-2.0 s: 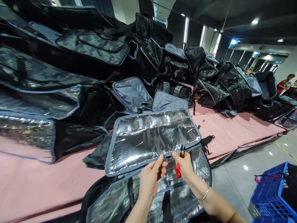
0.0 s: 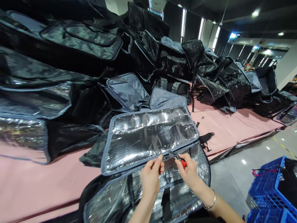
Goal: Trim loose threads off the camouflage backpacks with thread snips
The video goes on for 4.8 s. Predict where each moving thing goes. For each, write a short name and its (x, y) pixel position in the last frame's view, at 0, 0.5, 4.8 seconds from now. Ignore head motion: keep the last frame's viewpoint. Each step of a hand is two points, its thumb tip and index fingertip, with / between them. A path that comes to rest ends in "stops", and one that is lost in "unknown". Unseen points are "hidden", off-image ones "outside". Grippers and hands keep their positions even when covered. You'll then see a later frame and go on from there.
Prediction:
camouflage backpack with grey and foil lining: (148, 168) (148, 169) (175, 110)
red-handled thread snips: (181, 160) (177, 162) (200, 135)
right hand: (178, 161)/(178, 159) (175, 163)/(175, 160) (193, 118)/(194, 119)

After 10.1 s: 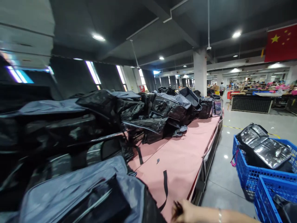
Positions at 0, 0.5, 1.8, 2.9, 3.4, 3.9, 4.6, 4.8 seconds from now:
red-handled thread snips: (178, 209) (186, 202) (126, 183) (123, 180) (117, 188) (95, 201) (92, 201) (91, 201)
right hand: outside/(175, 220) (181, 202)/(182, 211) (117, 195)/(128, 192) (114, 192)/(123, 191) (114, 193)/(104, 201) (99, 198)/(90, 206) (97, 198)/(87, 206) (96, 197)/(86, 206)

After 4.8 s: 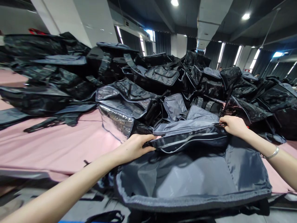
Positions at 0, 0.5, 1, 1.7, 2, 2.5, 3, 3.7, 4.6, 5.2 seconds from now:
camouflage backpack with grey and foil lining: (191, 170) (202, 173) (187, 184) (180, 188) (180, 187) (180, 186) (180, 186) (179, 186) (179, 187) (179, 189)
red-handled thread snips: (223, 125) (222, 120) (176, 161) (166, 155) (167, 155) (166, 156) (166, 157) (164, 158) (163, 159) (163, 170)
left hand: (156, 148)/(158, 145) (164, 148)/(165, 152) unknown
right hand: (226, 125)/(220, 125) (224, 121)/(219, 121) (175, 165)/(165, 161) (158, 161)/(156, 154) (158, 161)/(157, 154) (160, 160)/(157, 155) (160, 161)/(156, 156) (158, 167)/(155, 158) (157, 169)/(157, 159) (162, 178)/(164, 171)

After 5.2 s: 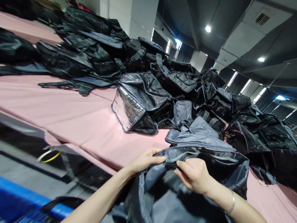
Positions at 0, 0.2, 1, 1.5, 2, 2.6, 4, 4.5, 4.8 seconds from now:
red-handled thread snips: (177, 167) (178, 167) (189, 168) (179, 167) (179, 166) (185, 165) (178, 165) (180, 164) (177, 165)
right hand: (177, 173)/(177, 168) (176, 173)/(176, 165) (176, 168)/(181, 170) (177, 172)/(177, 169) (177, 171)/(177, 167) (176, 167)/(178, 168) (172, 171)/(179, 165) stops

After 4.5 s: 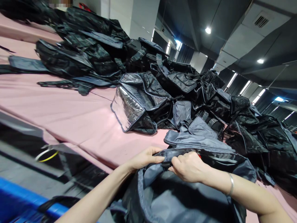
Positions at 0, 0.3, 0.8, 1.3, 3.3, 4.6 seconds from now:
camouflage backpack with grey and foil lining: (189, 189) (189, 189) (190, 189) (190, 188) (203, 178) (216, 181)
red-handled thread snips: (179, 163) (175, 164) (182, 165) (173, 163) (241, 153) (222, 164)
right hand: (168, 170)/(177, 166) (170, 171)/(177, 166) (171, 169)/(177, 168) (168, 173)/(176, 167) (238, 153)/(236, 151) (217, 160)/(217, 159)

